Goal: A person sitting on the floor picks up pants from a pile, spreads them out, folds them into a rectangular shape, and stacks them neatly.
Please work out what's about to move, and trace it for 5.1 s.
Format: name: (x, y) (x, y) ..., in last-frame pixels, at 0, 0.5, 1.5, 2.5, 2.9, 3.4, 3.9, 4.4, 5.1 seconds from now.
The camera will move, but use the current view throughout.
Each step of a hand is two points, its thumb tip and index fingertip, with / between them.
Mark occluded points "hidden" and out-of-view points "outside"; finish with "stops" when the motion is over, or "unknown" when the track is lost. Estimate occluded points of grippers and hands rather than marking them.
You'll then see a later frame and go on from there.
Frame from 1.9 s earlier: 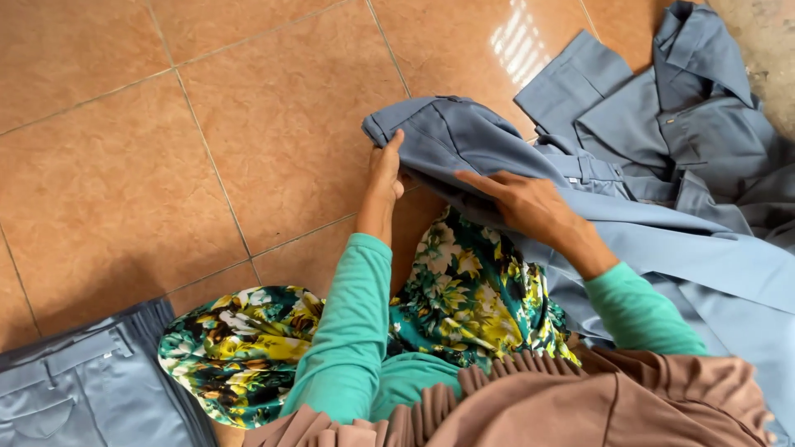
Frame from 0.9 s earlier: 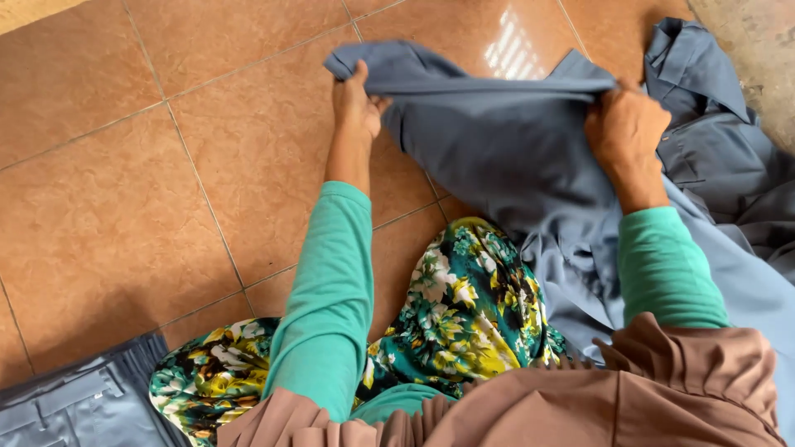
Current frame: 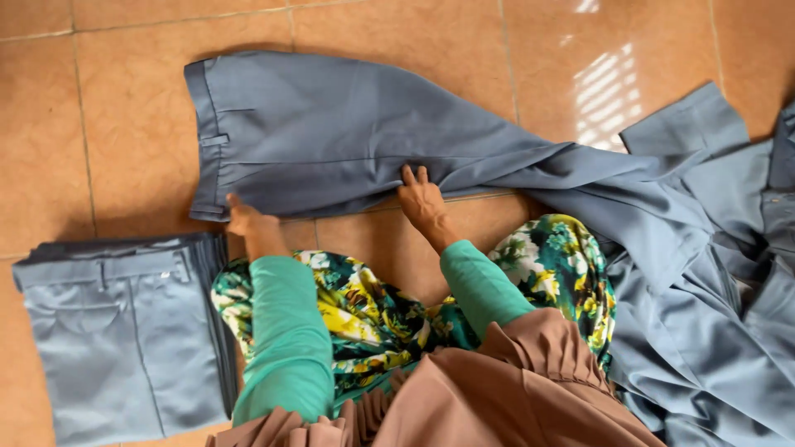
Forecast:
blue-gray trousers: (429, 143) (396, 157) (353, 170) (330, 133) (324, 159) (316, 164) (314, 171) (325, 159) (340, 156)
left hand: (283, 217)/(237, 198) (323, 182)/(331, 198) (326, 159)/(348, 164) (232, 138)/(259, 122) (237, 204)/(227, 225) (326, 213)/(292, 214) (298, 224)/(295, 213) (339, 231)/(339, 225) (362, 153)/(349, 132)
right hand: (408, 195)/(405, 192) (391, 204)/(395, 209) (416, 203)/(426, 202) (423, 195)/(426, 180) (426, 214)/(429, 206) (465, 163)/(481, 161) (470, 233)/(481, 214) (507, 177)/(522, 160) (483, 149)/(496, 127)

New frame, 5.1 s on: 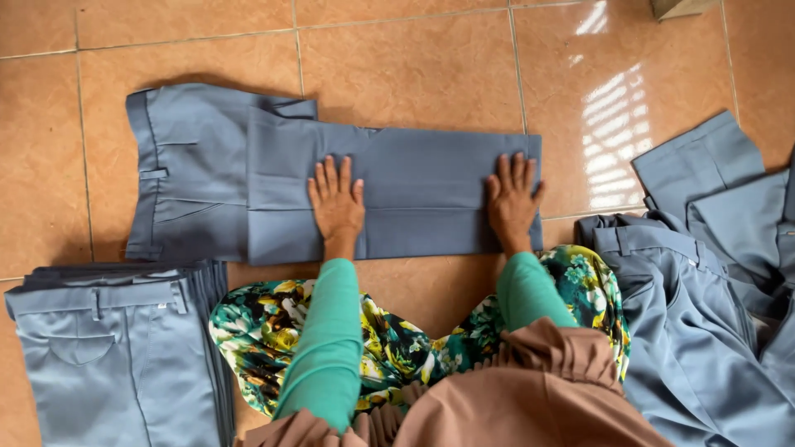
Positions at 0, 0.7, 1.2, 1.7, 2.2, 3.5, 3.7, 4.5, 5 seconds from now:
blue-gray trousers: (342, 184) (339, 184) (339, 183) (348, 185) (458, 189) (365, 183) (366, 179) (363, 183) (376, 197)
left hand: (365, 181)/(351, 159) (364, 145)/(354, 120) (390, 212)/(374, 189) (394, 207)/(379, 186) (547, 192)/(538, 176) (407, 186)/(399, 163) (407, 172)/(395, 146) (400, 214)/(386, 189) (410, 248)/(391, 227)
right hand: (488, 179)/(501, 156) (481, 155)/(492, 129) (512, 203)/(543, 189) (528, 192)/(533, 170) (656, 165)/(668, 127) (499, 178)/(514, 156) (505, 161)/(529, 140) (532, 181)/(553, 157) (547, 214)/(556, 196)

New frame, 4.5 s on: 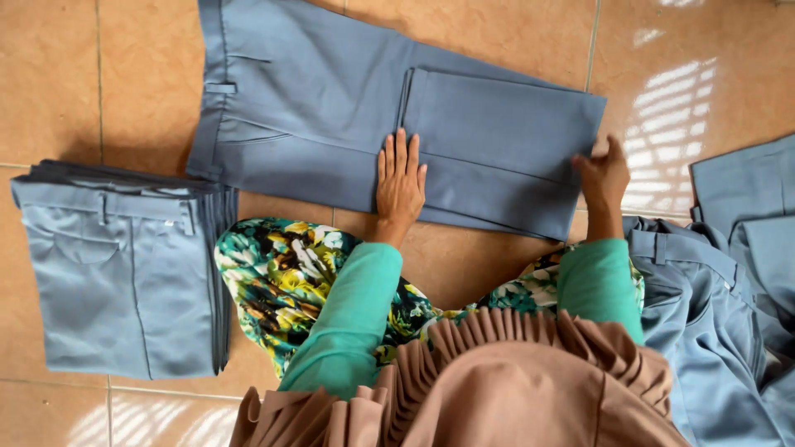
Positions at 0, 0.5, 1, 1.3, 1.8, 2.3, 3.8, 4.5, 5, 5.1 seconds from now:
blue-gray trousers: (391, 124) (403, 141) (443, 160) (432, 162) (437, 151) (441, 147) (435, 144) (438, 171) (378, 194) (411, 161)
left hand: (425, 165)/(416, 135) (428, 204)/(412, 178) (459, 171)/(468, 173) (359, 163)/(346, 162) (349, 190)/(329, 170) (411, 182)/(406, 152) (392, 170)/(383, 143) (386, 198)/(359, 186) (408, 171)/(360, 154) (446, 155)/(434, 137)
right hand: (571, 157)/(602, 135) (587, 192)/(601, 175) (473, 165)/(507, 131) (449, 184)/(464, 159) (480, 193)/(497, 162) (446, 191)/(459, 163) (485, 182)/(504, 149) (460, 262)/(475, 200) (451, 233)/(452, 207) (467, 219)/(470, 197)

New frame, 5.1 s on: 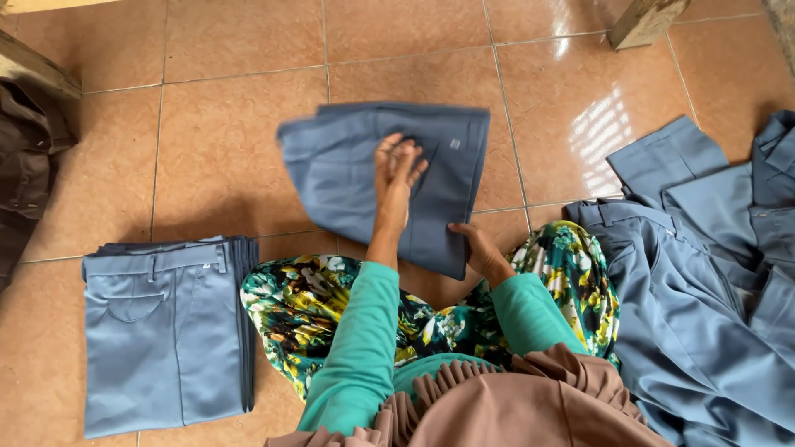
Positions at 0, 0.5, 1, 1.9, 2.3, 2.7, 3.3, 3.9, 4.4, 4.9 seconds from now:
blue-gray trousers: (391, 180) (404, 174) (412, 181) (409, 178) (409, 173) (410, 179) (402, 190) (139, 249) (164, 338) (160, 337)
left hand: (410, 156)/(400, 149) (380, 223)/(374, 232) (405, 225)/(400, 208) (475, 251)/(478, 228) (472, 248)/(470, 241) (442, 240)/(441, 245) (389, 250)/(385, 251) (135, 373)/(120, 372) (189, 418)/(163, 423) (188, 321)/(147, 319)
right hand: (446, 224)/(447, 213) (453, 221)/(460, 212) (478, 183)/(486, 174) (474, 150)/(490, 144) (458, 197)/(467, 198) (457, 196)/(466, 197) (458, 135)/(468, 135) (169, 164)/(181, 145) (215, 269)/(235, 241) (197, 285)/(173, 262)

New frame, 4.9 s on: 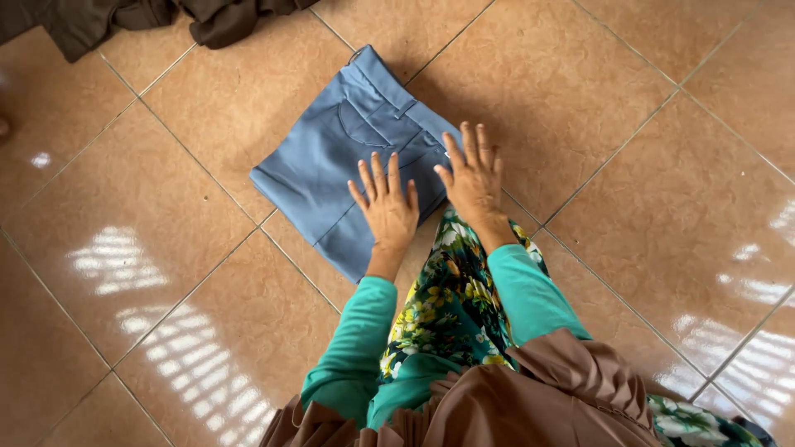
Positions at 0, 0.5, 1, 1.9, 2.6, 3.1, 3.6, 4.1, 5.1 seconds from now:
left hand: (407, 184)/(390, 155) (475, 174)/(465, 143) (575, 209)/(576, 181) outside outside outside outside outside outside
right hand: (438, 165)/(447, 133) (490, 171)/(510, 140) (588, 219)/(623, 201) outside outside outside outside outside outside

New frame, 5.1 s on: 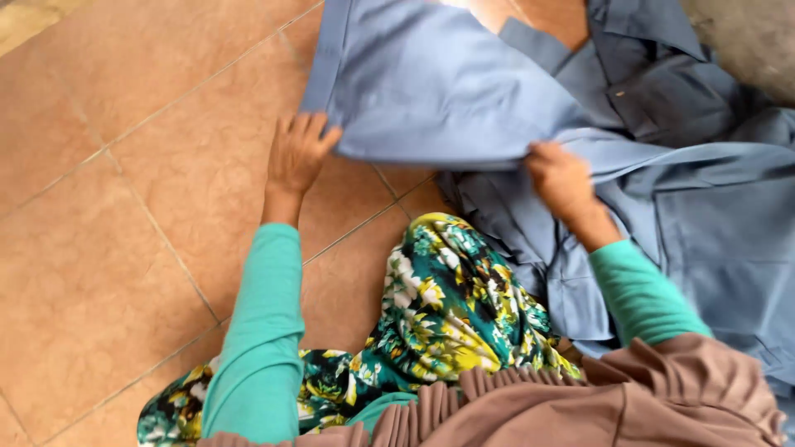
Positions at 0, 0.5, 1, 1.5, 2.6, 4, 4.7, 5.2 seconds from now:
blue-gray trousers: (547, 124) (350, 159) (229, 231) (202, 260) (164, 307) outside (140, 293) (139, 293)
left hand: (331, 131)/(332, 138) (194, 265)/(200, 272) (125, 362)/(139, 369) (180, 303)/(207, 301) (75, 400)/(103, 389) outside (223, 317)/(196, 327) (195, 311)/(200, 317)
right hand: (537, 158)/(534, 169) (359, 198)/(361, 201) (243, 289)/(249, 286) (254, 276)/(260, 279) (341, 278)/(319, 274) (279, 165)/(256, 171) (357, 221)/(369, 190) (359, 214)/(363, 193)

